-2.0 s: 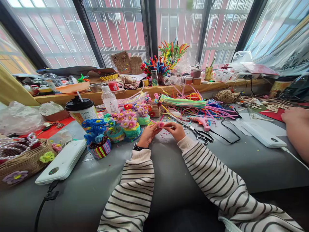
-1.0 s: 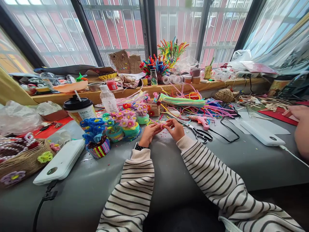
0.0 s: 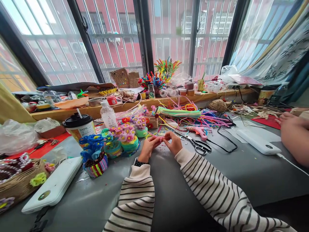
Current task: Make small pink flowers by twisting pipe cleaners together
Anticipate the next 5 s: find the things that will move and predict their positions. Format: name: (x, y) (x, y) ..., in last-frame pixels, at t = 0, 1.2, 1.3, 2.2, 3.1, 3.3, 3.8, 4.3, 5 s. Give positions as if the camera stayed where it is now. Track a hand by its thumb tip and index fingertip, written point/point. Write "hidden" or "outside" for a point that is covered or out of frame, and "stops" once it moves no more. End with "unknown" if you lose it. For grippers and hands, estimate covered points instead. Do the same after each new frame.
pink pipe cleaner flower: (161, 139) (153, 134) (154, 134) (155, 135) stops
pink hot glue gun: (198, 131) (198, 131) (198, 131) (198, 131) (198, 131) (198, 131) (199, 131) (199, 131) (199, 125)
left hand: (161, 139)/(160, 138) (153, 133)/(154, 131) (153, 133)/(154, 132) (154, 133)/(155, 133) (155, 134)/(156, 134) (155, 133)/(155, 134) (156, 134)/(156, 135) stops
right hand: (164, 140)/(165, 139) (160, 147)/(156, 146) (164, 148)/(158, 147) (173, 147)/(164, 143) (173, 144)/(168, 140) (177, 141)/(174, 137) (197, 131)/(203, 131) (204, 134)/(206, 132) (198, 130)/(201, 128)

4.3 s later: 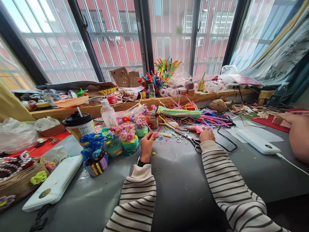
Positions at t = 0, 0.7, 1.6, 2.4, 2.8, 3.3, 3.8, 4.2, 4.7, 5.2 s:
pink pipe cleaner flower: (156, 135) (157, 134) (161, 134) stops
pink hot glue gun: (199, 130) (199, 124) (184, 126) (181, 126) (181, 126) (182, 126) (183, 126) (186, 126) stops
right hand: (203, 133)/(205, 131) (198, 129)/(201, 127) (184, 134)/(189, 129) (183, 134)/(186, 128) (183, 134)/(186, 128) (184, 133)/(186, 128) (184, 133)/(188, 128) (182, 134)/(191, 128) (184, 133)/(189, 129) (185, 134)/(189, 129)

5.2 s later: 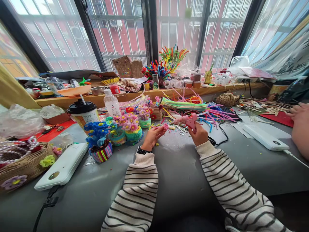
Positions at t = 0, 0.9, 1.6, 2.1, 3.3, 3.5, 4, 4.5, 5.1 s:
pink hot glue gun: (189, 121) (187, 121) (188, 121) (188, 121) (187, 121) (188, 121) (190, 121) (191, 121) (196, 118)
left hand: (163, 127)/(164, 127) (164, 127)/(165, 128) (164, 127)/(165, 128) (163, 127)/(165, 128) (164, 127)/(165, 128) (163, 127)/(164, 128) (164, 127)/(164, 127) (165, 128)/(162, 126) (164, 128)/(159, 120)

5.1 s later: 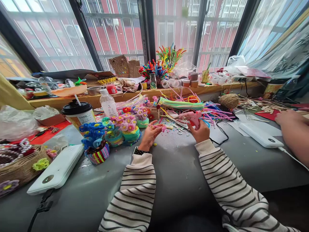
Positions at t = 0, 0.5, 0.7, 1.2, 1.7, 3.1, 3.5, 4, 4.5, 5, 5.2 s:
pink pipe cleaner flower: (163, 128) (163, 128) (162, 128) (162, 127) (162, 127) (168, 152) (163, 128) (161, 125) stops
pink hot glue gun: (194, 117) (205, 119) (207, 121) (209, 125) stops
left hand: (162, 128)/(157, 121) (161, 127)/(158, 118) (161, 126)/(157, 118) (160, 126)/(157, 120) (161, 126)/(159, 122) (169, 148)/(169, 144) (162, 127)/(158, 127) (159, 125)/(155, 127) stops
right hand: (188, 123)/(194, 123) (199, 123)/(206, 125) (203, 125)/(209, 126) (206, 128)/(213, 128) (167, 128)/(167, 125) (194, 108)/(192, 110) (178, 117)/(178, 118) (173, 124)/(173, 126) (179, 120)/(177, 117) (156, 146)/(156, 143) (155, 147)/(156, 145)

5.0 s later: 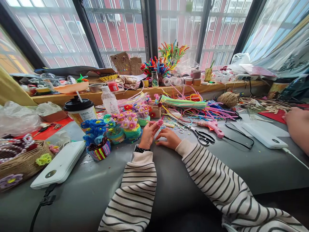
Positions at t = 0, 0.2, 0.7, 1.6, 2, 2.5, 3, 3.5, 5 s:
pink pipe cleaner flower: (160, 122) (160, 123) (162, 123) (161, 124) (162, 126) (164, 127) (164, 128) (164, 128) (166, 127)
small yellow pipe cleaner ball: (156, 142) (157, 143) (166, 127) (168, 126) (167, 125) (166, 126) (165, 127) (165, 127) hidden
left hand: (158, 123)/(155, 123) (158, 123)/(155, 124) (158, 122)/(156, 124) (158, 123)/(157, 123) (160, 123)/(158, 125) (162, 125)/(159, 125) (163, 126)/(161, 126) stops
right hand: (157, 144)/(157, 141) (156, 145)/(157, 143) (166, 129)/(167, 129) (168, 127)/(168, 126) (169, 127)/(169, 124) (168, 129)/(170, 126) (168, 130)/(167, 128) (167, 129)/(168, 127) (169, 126)/(168, 126)

